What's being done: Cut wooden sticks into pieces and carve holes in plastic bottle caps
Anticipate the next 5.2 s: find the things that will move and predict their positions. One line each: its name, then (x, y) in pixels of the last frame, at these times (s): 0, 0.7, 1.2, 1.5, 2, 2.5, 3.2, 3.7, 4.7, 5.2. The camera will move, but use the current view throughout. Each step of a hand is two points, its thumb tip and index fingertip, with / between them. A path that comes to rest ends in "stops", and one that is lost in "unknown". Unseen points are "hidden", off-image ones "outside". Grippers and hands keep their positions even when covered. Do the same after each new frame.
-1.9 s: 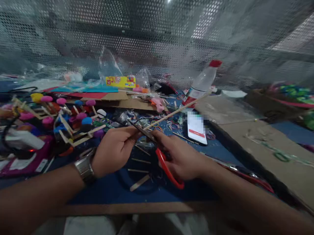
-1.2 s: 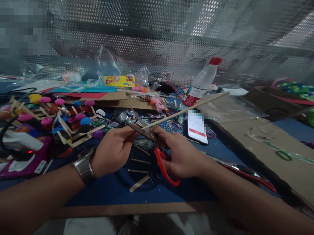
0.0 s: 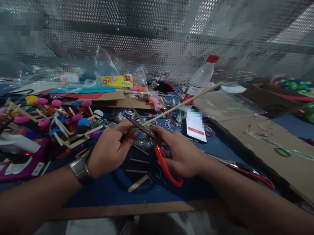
long thin wooden stick: (179, 106) (182, 107) (182, 106) (183, 105) (183, 106) (179, 104) (186, 104) (189, 103) (184, 104) (177, 105)
left hand: (136, 131)/(137, 138) (134, 132)/(134, 145) (134, 132)/(134, 145) (134, 132)/(132, 148) (134, 133)/(135, 146) (138, 132)/(134, 145) (135, 133)/(137, 147) (136, 134)/(133, 150) (137, 135)/(133, 152) (136, 132)/(136, 146)
right hand: (155, 158)/(143, 135) (155, 157)/(144, 137) (156, 158)/(143, 137) (156, 159)/(145, 139) (154, 158)/(144, 140) (155, 158)/(148, 142) (154, 158)/(150, 144) (155, 159)/(147, 143) (155, 160)/(148, 146) (152, 160)/(143, 139)

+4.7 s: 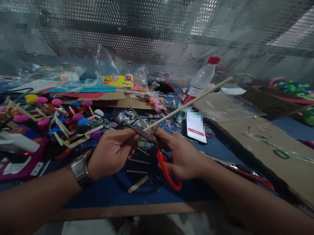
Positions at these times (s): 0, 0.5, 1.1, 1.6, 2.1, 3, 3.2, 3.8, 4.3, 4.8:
red and yellow handled scissors: (156, 144) (154, 143) (149, 144) (143, 138) (143, 139) (149, 148) (149, 149) (146, 144) (147, 146) (149, 146)
long thin wooden stick: (185, 105) (179, 106) (171, 108) (156, 99) (159, 106) (164, 115) (162, 116) (156, 108) (163, 115) (164, 117)
left hand: (138, 135)/(134, 152) (137, 133)/(137, 146) (144, 135)/(142, 127) (138, 124)/(136, 123) (138, 130)/(136, 126) (139, 154)/(143, 125) (143, 146)/(143, 128) (138, 132)/(136, 124) (144, 139)/(142, 125) (150, 149)/(145, 121)
right hand: (155, 161)/(149, 147) (152, 160)/(144, 140) (154, 161)/(141, 135) (143, 152)/(147, 126) (144, 147)/(146, 140) (149, 157)/(147, 149) (150, 160)/(150, 154) (147, 155)/(149, 149) (139, 163)/(136, 134) (151, 149)/(140, 135)

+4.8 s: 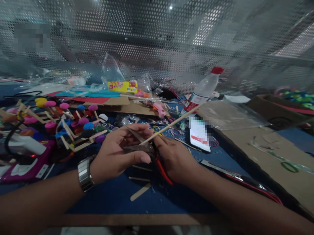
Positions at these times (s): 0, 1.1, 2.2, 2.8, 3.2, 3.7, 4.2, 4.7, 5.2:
red and yellow handled scissors: (154, 153) (158, 148) (159, 149) (159, 151) (160, 151) (163, 151) (163, 152) (162, 150) (160, 151)
long thin wooden stick: (170, 125) (183, 119) (192, 122) (192, 122) (193, 122) (193, 121) (198, 118) (180, 113) (191, 121)
left hand: (155, 157)/(150, 128) (144, 144)/(150, 149) (140, 145)/(139, 160) (140, 146)/(140, 159) (142, 144)/(143, 158) (145, 144)/(143, 159) (148, 145)/(144, 158) (146, 143)/(141, 160) (144, 146)/(152, 153)
right hand: (154, 155)/(144, 141) (159, 152)/(150, 140) (159, 156)/(149, 143) (158, 158)/(150, 147) (159, 157)/(150, 147) (160, 156)/(149, 147) (162, 157)/(149, 149) (160, 157)/(148, 149) (158, 158)/(148, 147)

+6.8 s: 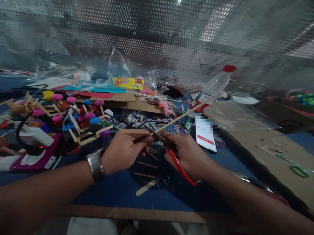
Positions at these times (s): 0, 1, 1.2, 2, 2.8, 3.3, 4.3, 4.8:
red and yellow handled scissors: (167, 146) (170, 141) (169, 140) (170, 141) (171, 141) (169, 140) (168, 145) (168, 143)
long thin wooden stick: (186, 114) (174, 110) (174, 110) (176, 105) (171, 107) (168, 108) (175, 110) (192, 105)
left hand: (153, 138)/(156, 145) (152, 136)/(146, 151) (150, 134)/(143, 152) (150, 133)/(142, 150) (151, 130)/(150, 144) (151, 130)/(152, 140) (153, 133)/(151, 144) (152, 132)/(147, 147)
right hand: (166, 152)/(164, 152) (166, 148)/(154, 138) (166, 149)/(153, 138) (164, 152)/(153, 146) (168, 158)/(156, 148) (167, 158)/(152, 144) (163, 153)/(154, 143) (164, 149)/(156, 141)

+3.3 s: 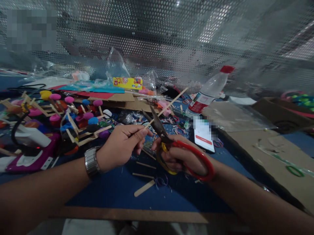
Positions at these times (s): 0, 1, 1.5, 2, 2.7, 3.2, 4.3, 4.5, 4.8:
long thin wooden stick: (166, 108) (173, 111) (189, 106) (195, 108) (195, 108) (196, 108) (198, 105) (201, 108) (201, 109)
left hand: (149, 130)/(150, 140) (151, 134)/(149, 145) (149, 133)/(145, 147) (149, 133)/(144, 148) (149, 134)/(146, 148) (149, 132)/(146, 147) (147, 134)/(147, 141) stops
right hand: (165, 158)/(150, 145) (161, 153)/(152, 144) (162, 150)/(154, 142) (163, 149)/(154, 139) (164, 148)/(154, 136) (163, 148)/(154, 139) (163, 149)/(156, 141) (162, 146)/(156, 141) (164, 148)/(156, 145)

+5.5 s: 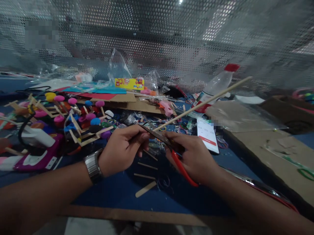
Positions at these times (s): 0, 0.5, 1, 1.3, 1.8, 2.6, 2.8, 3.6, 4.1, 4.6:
long thin wooden stick: (200, 105) (197, 103) (202, 107) (196, 104) (192, 106) (184, 104) (184, 103) (179, 104) (174, 106) (176, 106)
left hand: (151, 133)/(149, 145) (149, 132)/(150, 143) (149, 133)/(147, 145) (149, 134)/(149, 145) (149, 135)/(147, 145) (155, 135)/(151, 146) (158, 135)/(158, 145) (155, 132)/(157, 145) (149, 133)/(149, 148) (154, 133)/(146, 149)
right hand: (166, 149)/(157, 142) (166, 151)/(156, 142) (167, 151)/(157, 147) (169, 150)/(158, 145) (168, 148)/(158, 142) (166, 148)/(157, 143) (170, 150)/(162, 148) (165, 151)/(158, 146) (158, 151)/(150, 145) (162, 157)/(149, 149)

